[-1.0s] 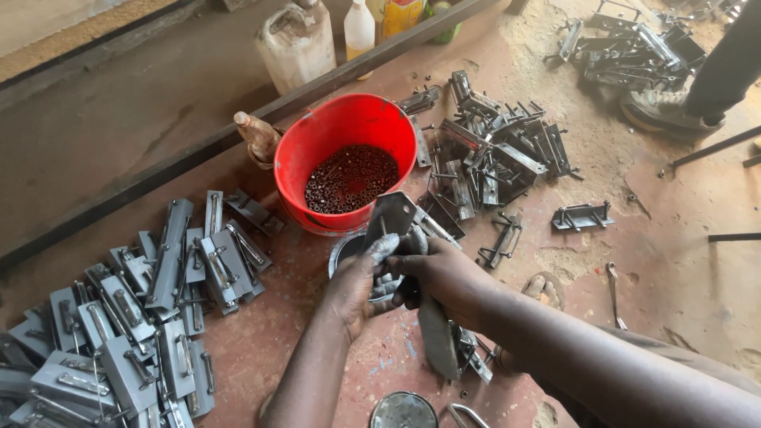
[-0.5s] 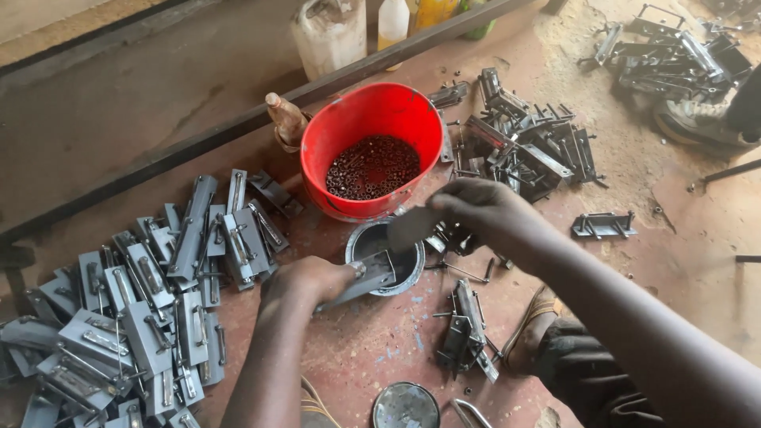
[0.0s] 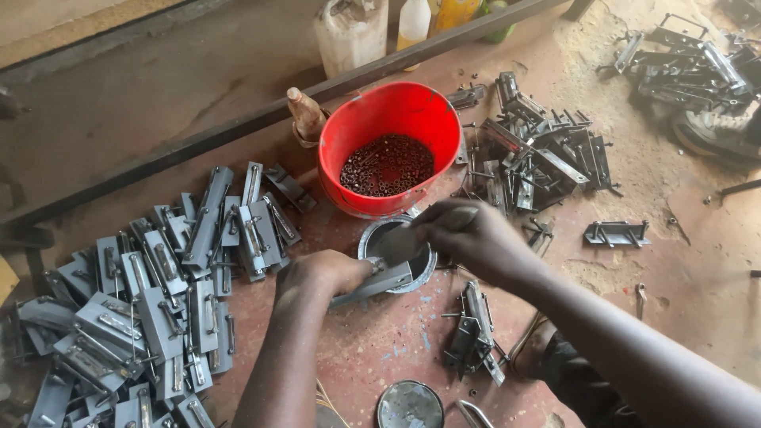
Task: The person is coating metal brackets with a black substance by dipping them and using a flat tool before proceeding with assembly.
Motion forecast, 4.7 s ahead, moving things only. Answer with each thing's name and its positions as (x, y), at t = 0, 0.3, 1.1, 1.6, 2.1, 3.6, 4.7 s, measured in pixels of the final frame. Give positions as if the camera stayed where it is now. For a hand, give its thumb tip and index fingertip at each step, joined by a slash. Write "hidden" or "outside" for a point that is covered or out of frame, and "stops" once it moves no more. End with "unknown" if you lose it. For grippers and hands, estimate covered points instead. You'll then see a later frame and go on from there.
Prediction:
grey metal angle bracket: (380, 281) (381, 280) (365, 228) (372, 230) (355, 198) (326, 183) (352, 171)
flat metal blade tool: (407, 240) (404, 238) (456, 192) (426, 232) (479, 160) (493, 167) hidden
narrow metal strip with two bolts: (480, 274) (480, 274) (480, 274) (480, 274) (480, 274) (480, 274) (457, 273)
left hand: (386, 260)/(332, 279) (386, 261)/(336, 279) (359, 247)/(316, 244) (355, 253)/(315, 232) (339, 224)/(336, 239) (344, 201)/(294, 188) (338, 169)/(380, 216)
right hand: (420, 235)/(415, 224) (418, 231)/(413, 220) (456, 173)/(460, 185) (434, 206)/(442, 220) (493, 131)/(493, 150) (506, 140)/(505, 155) (464, 289)/(471, 282)

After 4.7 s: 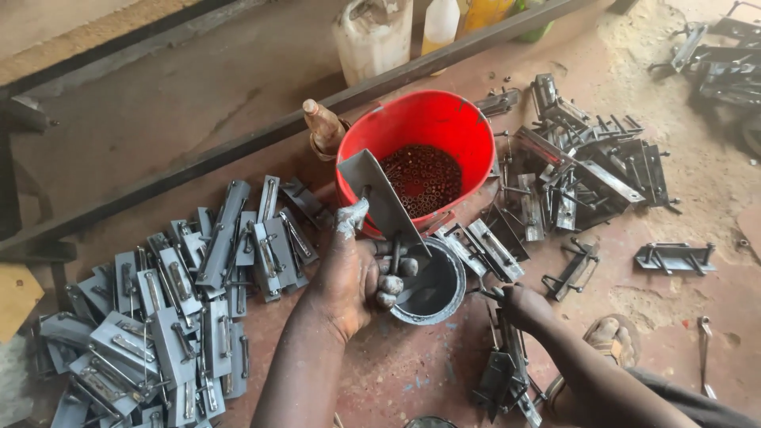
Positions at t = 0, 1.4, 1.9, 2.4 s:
grey metal angle bracket: (380, 200) (442, 221) (455, 223) (453, 229)
flat metal blade tool: hidden (562, 314) (545, 303) (567, 333)
narrow metal strip with two bolts: (490, 294) (516, 233) (476, 248) (462, 256)
left hand: (365, 198)/(411, 249) (414, 204)/(466, 256) (444, 199)/(478, 259) (442, 219)/(471, 282)
right hand: (497, 311)/(505, 303) (507, 227)/(496, 235) (476, 242)/(481, 227) (448, 271)/(460, 232)

